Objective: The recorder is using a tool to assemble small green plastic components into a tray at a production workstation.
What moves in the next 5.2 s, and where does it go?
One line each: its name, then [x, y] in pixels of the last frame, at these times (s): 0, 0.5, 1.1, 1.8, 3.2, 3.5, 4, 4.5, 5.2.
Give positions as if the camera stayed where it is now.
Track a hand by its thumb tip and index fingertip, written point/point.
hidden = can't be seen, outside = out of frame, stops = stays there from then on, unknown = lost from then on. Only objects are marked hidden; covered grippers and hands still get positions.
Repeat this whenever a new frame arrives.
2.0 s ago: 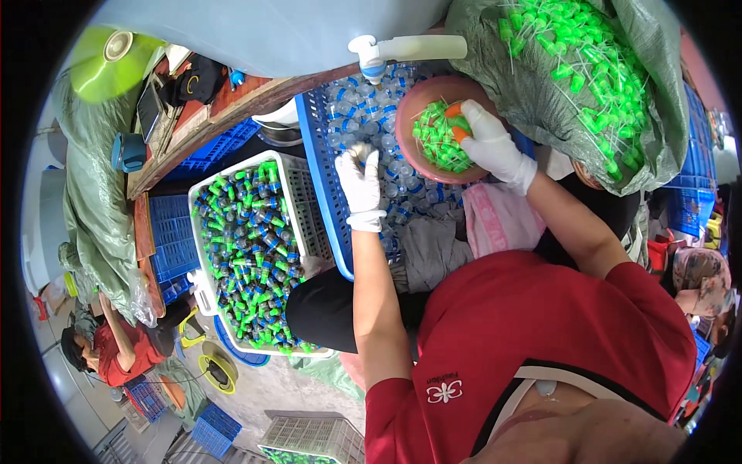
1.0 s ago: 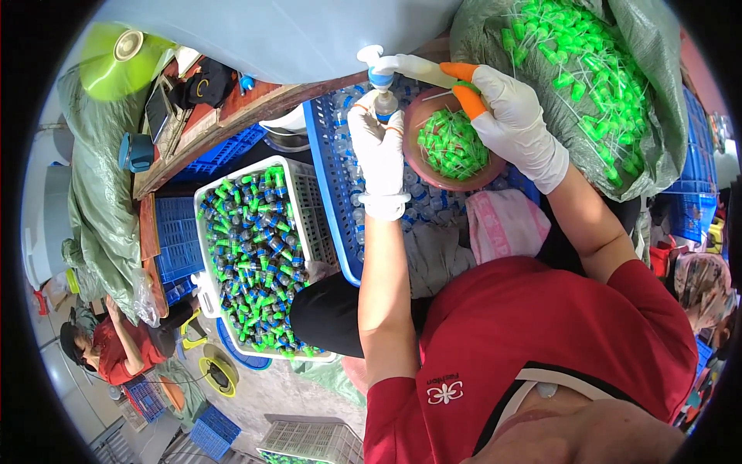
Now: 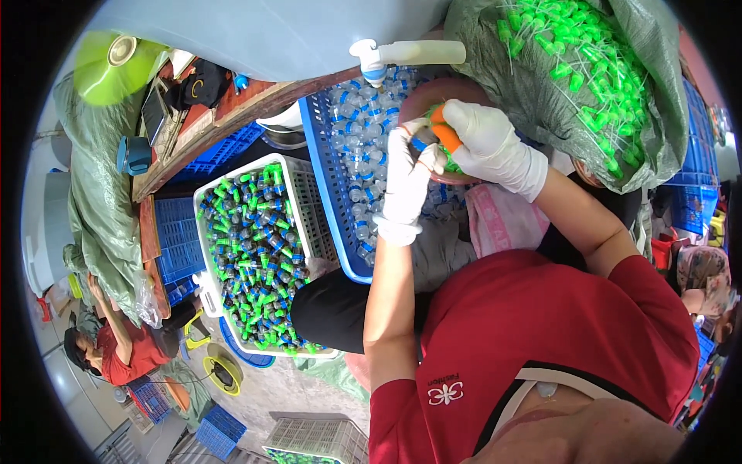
small clear bottle with blue label: [422, 139] [434, 164] [421, 209] hidden hidden hidden hidden hidden hidden
green cap with applicator stem: [437, 116] [456, 149] [439, 196] hidden hidden hidden hidden hidden hidden
small clear bottle with blue label: hidden hidden hidden hidden [381, 97] [383, 97] [381, 99] [423, 139] [445, 182]
green cap with applicator stem: hidden hidden hidden hidden [466, 79] [465, 82] [466, 80] [443, 120] [463, 171]
left hand: [434, 152]/[421, 126] [441, 170]/[432, 148] [418, 212]/[411, 197] [382, 205]/[377, 188] [394, 102]/[374, 85] [397, 102]/[376, 85] [395, 106]/[374, 88] [435, 147]/[420, 122] [455, 191]/[446, 169]
right hand: [443, 133]/[440, 117] [456, 152]/[452, 141] [441, 197]/[435, 189] [438, 138]/[435, 130] [464, 85]/[447, 57] [467, 85]/[449, 63] [465, 86]/[448, 59] [445, 123]/[438, 109] [469, 178]/[460, 164]

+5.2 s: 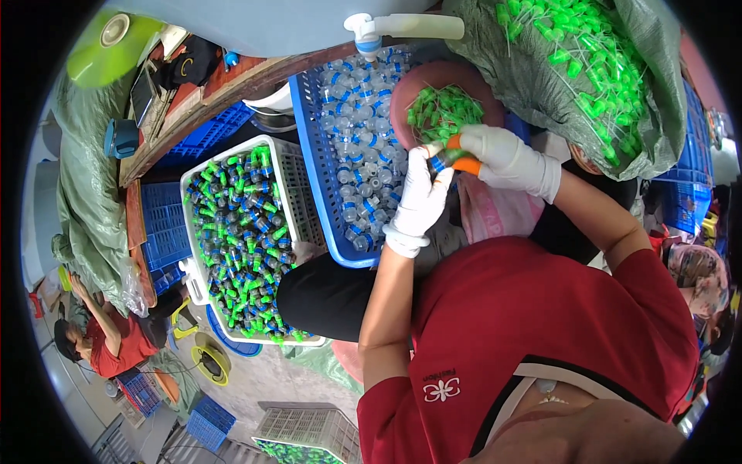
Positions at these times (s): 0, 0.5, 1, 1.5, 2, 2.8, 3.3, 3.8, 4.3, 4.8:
small clear bottle with blue label: [437, 164] [302, 207] hidden hidden hidden hidden hidden hidden hidden hidden
green cap with applicator stem: [457, 153] [316, 191] hidden hidden hidden hidden hidden hidden hidden hidden
small clear bottle with blue label: hidden hidden hidden [371, 84] [371, 79] [372, 83] [423, 118] [429, 137] [423, 159] [426, 184]
green cap with applicator stem: hidden hidden hidden [466, 68] [457, 55] [462, 56] [440, 103] [445, 121] [441, 147] [444, 179]
left hand: [447, 173]/[439, 151] [321, 212]/[310, 202] [381, 148]/[374, 139] [386, 94]/[365, 71] [386, 88]/[365, 65] [386, 91]/[367, 70] [435, 135]/[429, 109] [429, 147]/[424, 128] [429, 165]/[421, 143] [436, 191]/[435, 172]
right hand: [463, 160]/[454, 146] [438, 145]/[434, 137] [435, 126]/[433, 118] [456, 81]/[455, 55] [456, 65]/[443, 40] [462, 63]/[451, 34] [442, 110]/[434, 94] [441, 132]/[434, 122] [440, 151]/[434, 143] [449, 188]/[450, 174]

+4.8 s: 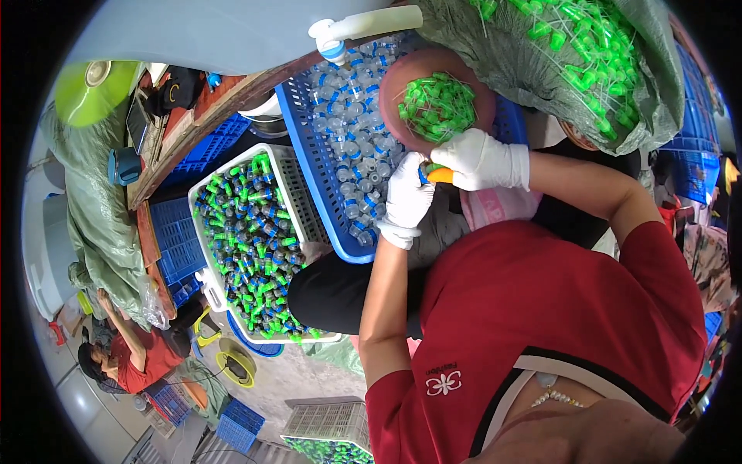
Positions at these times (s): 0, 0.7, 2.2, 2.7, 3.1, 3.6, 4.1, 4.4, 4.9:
small clear bottle with blue label: hidden hidden [350, 77] [352, 78] [363, 87] [395, 114] [432, 126] [428, 143] [384, 187]
green cap with applicator stem: hidden hidden [428, 51] [429, 52] [438, 53] [443, 83] [445, 107] [446, 138] [415, 180]
left hand: [432, 181]/[429, 162] [358, 165]/[349, 153] [362, 87]/[342, 66] [362, 87]/[344, 65] [375, 98]/[355, 76] [404, 125]/[391, 100] [436, 133]/[427, 109] [431, 149]/[425, 128] [395, 192]/[381, 168]
right hand: [443, 177]/[443, 162] [418, 117]/[419, 113] [426, 58]/[407, 34] [427, 59]/[408, 37] [436, 66]/[419, 32] [436, 94]/[431, 74] [438, 111]/[434, 107] [440, 128]/[432, 118] [425, 185]/[425, 176]

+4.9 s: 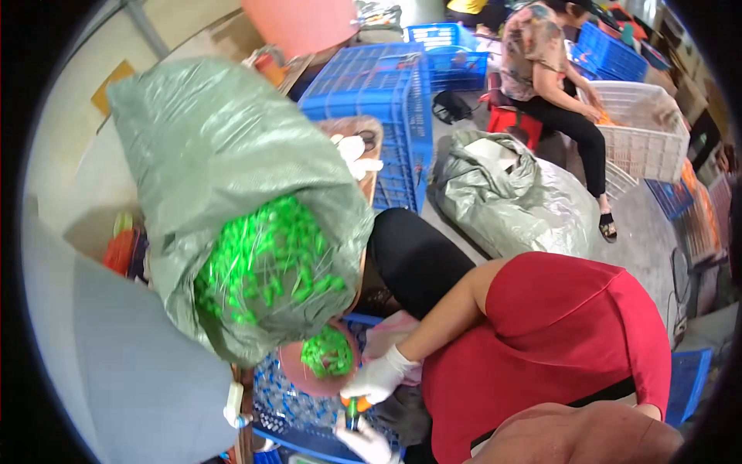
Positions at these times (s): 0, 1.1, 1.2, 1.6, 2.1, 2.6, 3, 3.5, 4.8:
left hand: [359, 419]/[339, 416] [367, 424]/[359, 420] [387, 429]/[393, 422] [378, 420]/[376, 414] [373, 415]/[355, 414] [373, 435]/[357, 439] [373, 420]/[375, 421] [350, 418]/[344, 421] [271, 403]/[257, 402]
right hand: [358, 403]/[356, 397] [384, 386]/[378, 385] [378, 387]/[369, 386] [380, 386]/[373, 385] [379, 391]/[376, 392] [377, 389]/[376, 388] [341, 343]/[334, 339] [316, 350]/[311, 346] [261, 373]/[242, 380]

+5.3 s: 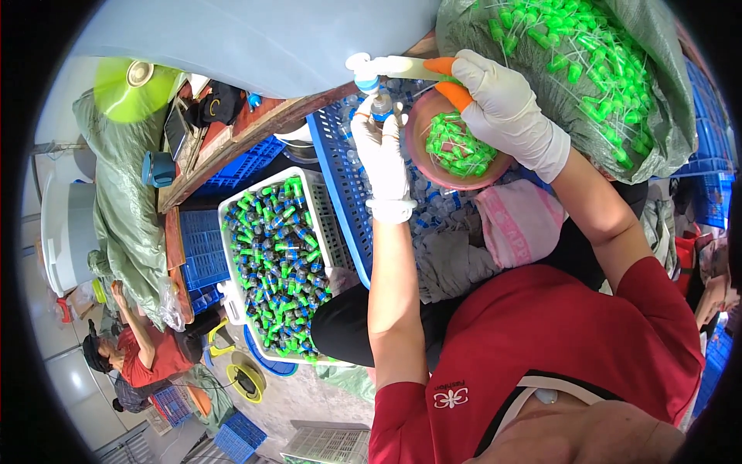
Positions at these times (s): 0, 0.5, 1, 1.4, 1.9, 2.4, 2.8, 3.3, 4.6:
small clear bottle with blue label: [381, 107] [384, 119] [441, 161] [459, 190] [448, 218] hidden hidden hidden hidden
green cap with applicator stem: [451, 82] [456, 84] [454, 147] [475, 175] [461, 204] hidden hidden hidden hidden
small clear bottle with blue label: hidden hidden hidden hidden hidden hidden [382, 153] [385, 110] [406, 133]
green cap with applicator stem: hidden hidden hidden hidden hidden hidden [454, 128] [452, 78] [453, 104]
left hand: [393, 117]/[376, 97] [396, 129]/[378, 108] [458, 174]/[446, 151] [459, 194]/[451, 175] [453, 223]/[444, 205] [387, 189]/[380, 172] [390, 162]/[374, 147] [400, 120]/[377, 96] [417, 146]/[399, 119]
right hand: [449, 90]/[437, 69] [451, 94]/[433, 62] [457, 158]/[448, 144] [480, 182]/[466, 166] [466, 211]/[455, 196] [443, 136]/[441, 135] [456, 134]/[454, 119] [451, 79]/[435, 56] [455, 110]/[439, 82]

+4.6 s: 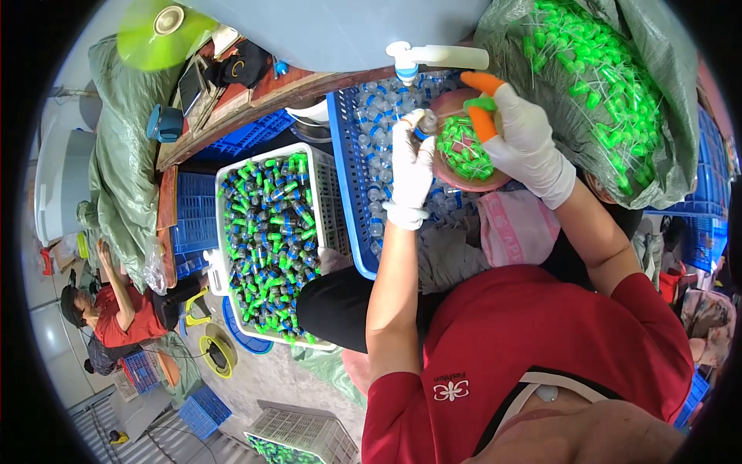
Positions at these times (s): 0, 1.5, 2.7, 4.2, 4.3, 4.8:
small clear bottle with blue label: [424, 125] [384, 206] hidden hidden hidden hidden
green cap with applicator stem: [480, 106] [403, 198] hidden hidden hidden hidden
small clear bottle with blue label: hidden hidden [409, 103] [408, 109] [415, 120] [425, 150]
left hand: [433, 140]/[420, 112] [396, 217]/[391, 201] [422, 109]/[408, 93] [422, 116]/[406, 98] [428, 128]/[413, 108] [451, 176]/[438, 157]
right hand: [481, 112]/[472, 83] [452, 201]/[445, 189] [482, 93]/[480, 72] [490, 92]/[482, 63] [482, 106]/[477, 78] [439, 177]/[442, 161]

